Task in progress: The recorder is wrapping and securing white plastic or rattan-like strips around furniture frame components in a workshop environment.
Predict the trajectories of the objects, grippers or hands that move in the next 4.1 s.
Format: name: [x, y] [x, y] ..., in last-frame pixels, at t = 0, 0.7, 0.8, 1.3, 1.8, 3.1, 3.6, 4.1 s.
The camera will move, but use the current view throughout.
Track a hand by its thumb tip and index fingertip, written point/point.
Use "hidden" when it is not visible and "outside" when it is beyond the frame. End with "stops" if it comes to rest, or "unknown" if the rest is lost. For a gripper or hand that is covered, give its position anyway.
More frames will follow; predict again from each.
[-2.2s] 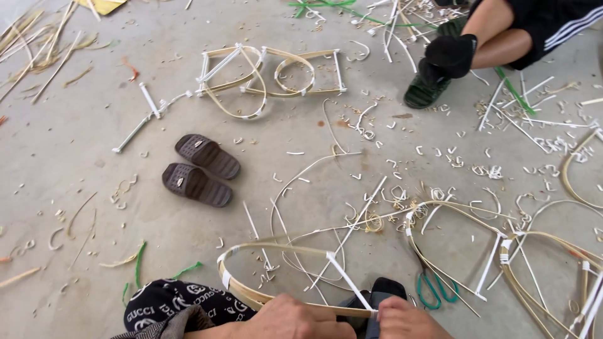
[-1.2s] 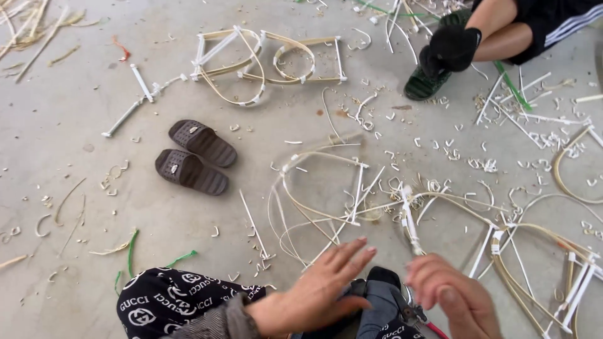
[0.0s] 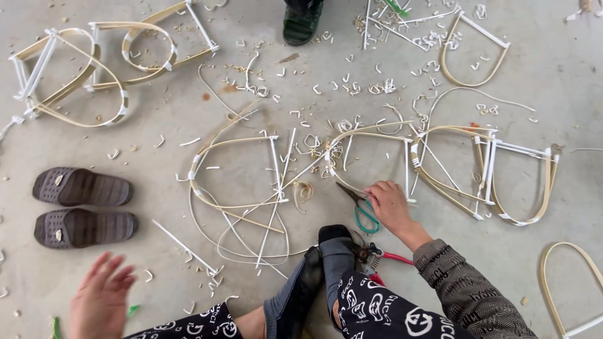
D-shaped rattan frame with white bindings: [369, 165] [300, 203] [296, 192] [242, 174] [248, 176] stops
D-shaped rattan frame with white bindings: [452, 169] [452, 169] [452, 169] [452, 169] [428, 125] [286, 237] [282, 235] [278, 228]
left hand: [100, 269]/[105, 256] [244, 203]/[258, 188] [248, 214]/[244, 185] [209, 195]/[188, 177] [259, 195]/[265, 180] unknown
right hand: [369, 199]/[367, 191] [349, 222]/[338, 214] [344, 219]/[331, 210] [430, 189]/[445, 171] [413, 189]/[416, 182] [320, 281]/[315, 275] [351, 283]/[351, 278] [343, 286]/[345, 284]

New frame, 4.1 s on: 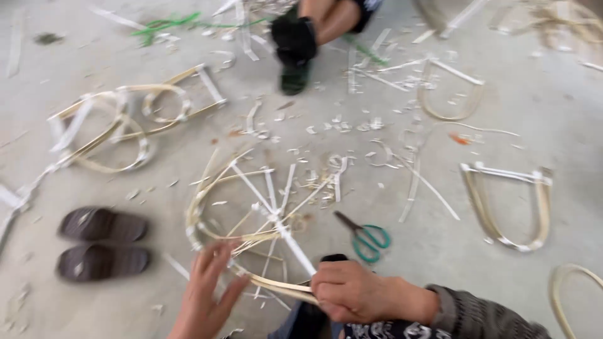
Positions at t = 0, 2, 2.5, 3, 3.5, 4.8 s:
D-shaped rattan frame with white bindings: [231, 207] [231, 207] [231, 207] [231, 207] [230, 206] [473, 278]
D-shaped rattan frame with white bindings: [236, 212] [236, 212] [236, 212] [236, 212] [229, 208] [472, 282]
D-shaped rattan frame with white bindings: [264, 259] [125, 246] [210, 201] [210, 201] [224, 198] [466, 277]
short white-wrapped rod: hidden hidden [339, 280] [178, 300] outside hidden
left hand: [244, 284]/[233, 250] [220, 322]/[216, 305] [297, 304]/[285, 247] [152, 305]/[162, 286] [111, 331]/[75, 319] [271, 295]/[279, 281]
right hand: [322, 308]/[324, 305] [379, 257]/[387, 273] [337, 264]/[345, 287] [248, 258]/[242, 215] [249, 251]/[240, 231] [461, 328]/[465, 302]

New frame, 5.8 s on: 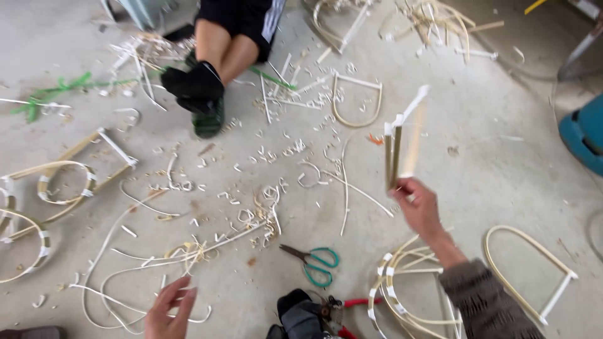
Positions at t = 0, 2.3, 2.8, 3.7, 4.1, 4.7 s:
D-shaped rattan frame with white bindings: [403, 141] hidden [249, 337] [238, 310] outside outside
right hand: [391, 194]/[391, 188] outside [306, 285]/[306, 291] [306, 250]/[299, 237] outside outside

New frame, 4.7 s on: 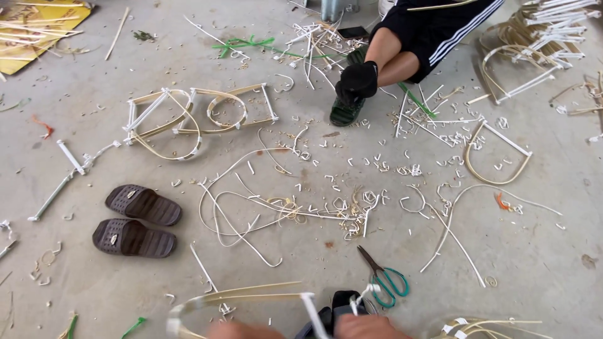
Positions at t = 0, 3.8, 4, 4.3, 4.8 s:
D-shaped rattan frame with white bindings: [245, 311] [454, 326] stops
plain rattan arch with white crossbar: outside outside outside [407, 231] [340, 255]
plain rattan arch with white crossbar: [497, 153] [524, 189] [467, 204] [419, 231] [340, 250]
right hand: outside/[357, 337] [553, 211]/[543, 204] [466, 241]/[460, 232] [424, 261]/[422, 255] [387, 255]/[379, 251]

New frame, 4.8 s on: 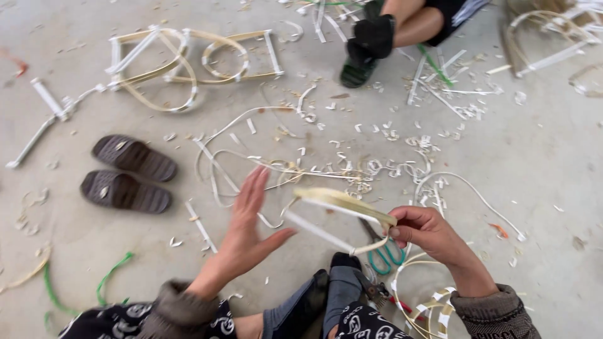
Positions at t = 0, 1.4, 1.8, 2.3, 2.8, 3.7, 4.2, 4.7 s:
plain rattan arch with white crossbar: [339, 218] [340, 213] [340, 225] [346, 238] [346, 246] [353, 253] [356, 258] [359, 256]
plain rattan arch with white crossbar: [341, 217] [341, 224] [340, 234] [346, 245] [345, 252] [353, 259] [357, 265] [358, 263]
left hand: [290, 229]/[266, 171] [322, 219]/[333, 193] [315, 231]/[324, 229] [320, 238]/[321, 241] [315, 246]/[317, 254] [340, 253]/[343, 258] [347, 260]/[351, 265] [345, 260]/[349, 265]
right hand: [394, 231]/[386, 226] [366, 210]/[374, 181] [350, 224]/[352, 202] [354, 238]/[358, 237] [356, 256]/[361, 234] [359, 265]/[353, 242] [359, 262]/[358, 249] [362, 266]/[365, 241]

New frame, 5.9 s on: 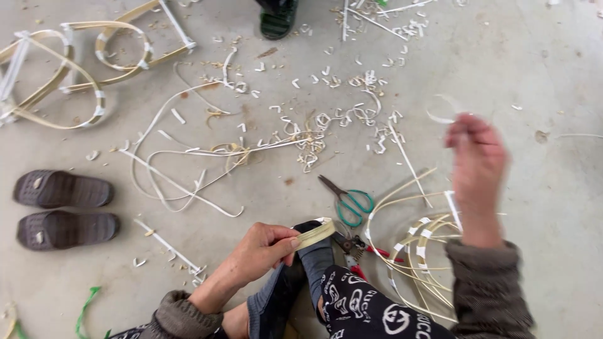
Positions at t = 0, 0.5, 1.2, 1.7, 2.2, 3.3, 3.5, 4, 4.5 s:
plain rattan arch with white crossbar: [314, 232] [309, 243] [312, 235] [319, 230] [304, 235] [304, 237] [302, 239] [315, 233] [307, 239]
plain rattan arch with white crossbar: [316, 237] [312, 248] [314, 240] [322, 236] [305, 240] [306, 242] [304, 243] [317, 239] [309, 243]
long white binding strip: [441, 111] [357, 202] [346, 207] [332, 196] [326, 251] [330, 250] [314, 247] [322, 169] [283, 246]
left hand: [296, 241]/[304, 243] [297, 252]/[303, 251] [299, 247]/[304, 225] [304, 239]/[310, 223] [302, 235]/[308, 233] [304, 242]/[307, 243] [304, 245]/[310, 244] [300, 243]/[302, 243] [303, 241]/[304, 247]
right hand: [458, 136]/[462, 122] [351, 280]/[346, 279] [414, 214]/[406, 207] [324, 262]/[319, 262] [306, 227]/[305, 224] [309, 231]/[307, 227] [300, 217]/[298, 217] [333, 120]/[331, 119] [308, 255]/[305, 249]

